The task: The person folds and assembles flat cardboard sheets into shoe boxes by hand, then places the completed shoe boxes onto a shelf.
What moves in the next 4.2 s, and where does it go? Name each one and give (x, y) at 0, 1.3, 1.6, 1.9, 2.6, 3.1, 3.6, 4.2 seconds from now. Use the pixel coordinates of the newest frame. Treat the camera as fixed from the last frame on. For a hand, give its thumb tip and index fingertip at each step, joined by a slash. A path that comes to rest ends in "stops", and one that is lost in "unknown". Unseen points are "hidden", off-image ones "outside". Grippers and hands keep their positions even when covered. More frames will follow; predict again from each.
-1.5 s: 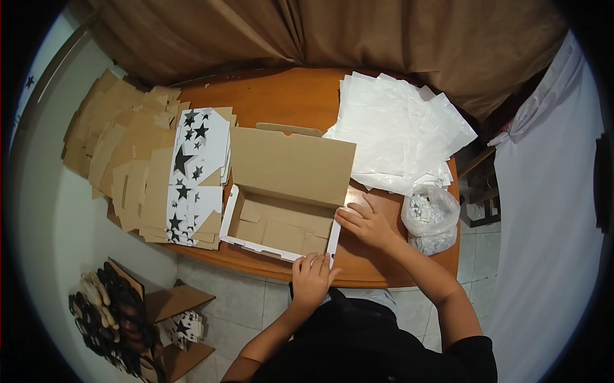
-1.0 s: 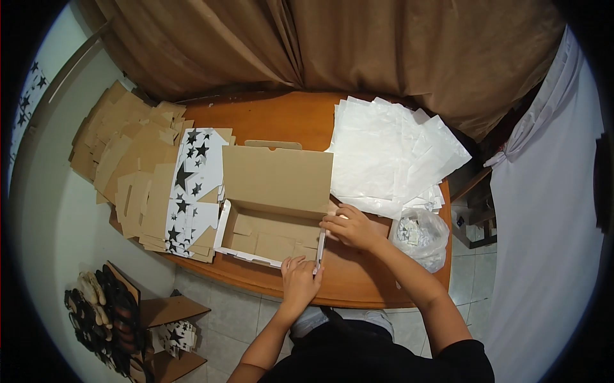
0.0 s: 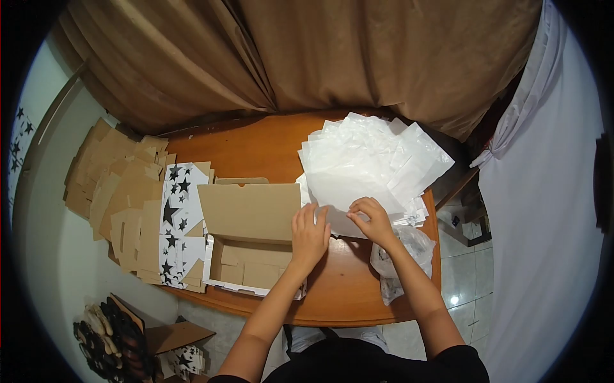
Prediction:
white tissue paper sheet: (348, 182) (363, 201) (372, 173) (296, 201) (231, 270) (240, 258) (259, 260) (269, 263)
left hand: (326, 225)/(324, 208) (341, 210)/(338, 206) (315, 157)/(316, 152) (220, 196)/(222, 190) (208, 297)/(206, 283) (240, 279)/(239, 248) (252, 275)/(256, 248) (240, 266)/(246, 246)
right hand: (348, 216)/(352, 214) (388, 193)/(387, 190) (441, 179)/(438, 172) (399, 237)/(389, 238) (299, 302)/(294, 293) (238, 275)/(234, 247) (257, 277)/(254, 249) (297, 273)/(292, 246)

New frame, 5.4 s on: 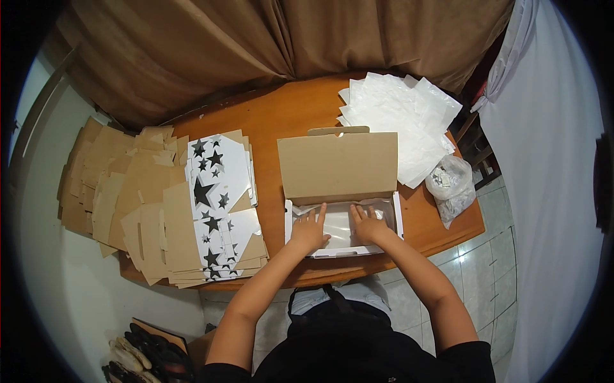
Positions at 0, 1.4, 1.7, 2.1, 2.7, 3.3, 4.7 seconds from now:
white tissue paper sheet: (341, 225) (366, 222) stops
small silica gel packet: hidden (450, 168) (407, 200) (326, 237) stops
left hand: (328, 239)/(322, 203) (432, 214)/(422, 195) (382, 232)/(372, 221) (321, 250)/(309, 242) (318, 247)/(312, 245) (316, 247)/(308, 252) (339, 260)/(344, 251)
right hand: (354, 232)/(354, 206) (450, 173)/(447, 168) (412, 202)/(403, 192) (343, 224)/(331, 215) (335, 231)/(326, 230) (310, 203)/(310, 204) (421, 242)/(415, 237)

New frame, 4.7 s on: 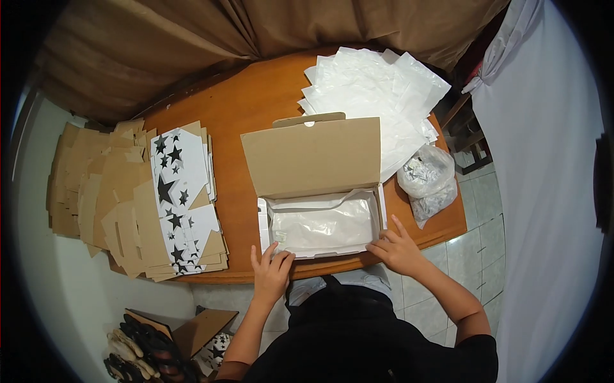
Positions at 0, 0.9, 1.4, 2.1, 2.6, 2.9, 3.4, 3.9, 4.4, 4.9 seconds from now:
star-patterned cardboard shoe box: (319, 209) (319, 209) (319, 209) (317, 210) (314, 221) (313, 223) (319, 215) stops
left hand: (288, 264)/(292, 256) (386, 249)/(381, 246) (373, 249)/(368, 241) (317, 266)/(319, 262) (277, 247)/(277, 238) (263, 230)/(263, 218) (275, 251)/(283, 244) (291, 254)/(288, 241) (290, 257)/(295, 247) (294, 256)/(296, 248)
right hand: (379, 251)/(373, 244) (387, 227)/(382, 213) (378, 216)/(366, 196) (339, 131)/(344, 128) (343, 194)/(339, 175) (341, 221)/(342, 210) (337, 254)/(332, 247) (336, 254)/(327, 247) (345, 253)/(336, 238) (345, 253)/(336, 242)

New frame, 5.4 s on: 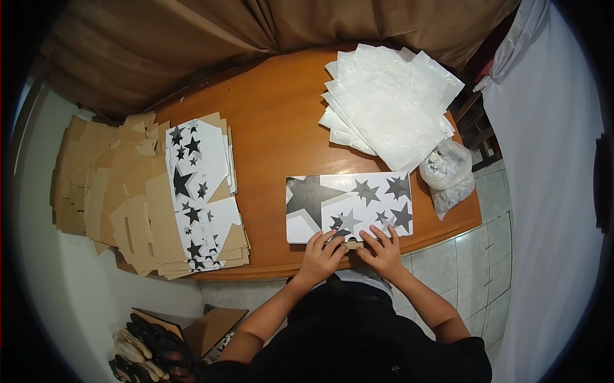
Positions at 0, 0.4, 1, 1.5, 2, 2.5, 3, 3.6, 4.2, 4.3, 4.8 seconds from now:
star-patterned cardboard shoe box: (349, 208) (349, 208) (348, 207) (348, 208) (326, 190) (323, 185) (332, 192) (334, 281) outside outside hidden
left hand: (345, 252)/(343, 247) (343, 249)/(345, 246) (341, 248)/(343, 243) (349, 243)/(347, 231) (303, 218)/(304, 205) (305, 248)/(294, 223) (309, 246)/(295, 201) (338, 323)/(326, 324) outside outside unknown
right hand: (363, 252)/(360, 251) (362, 248)/(360, 248) (364, 246)/(363, 245) (369, 225)/(374, 214) (370, 201)/(376, 191) (363, 234)/(362, 213) (367, 222)/(384, 178) (382, 299)/(361, 307) outside outside unknown

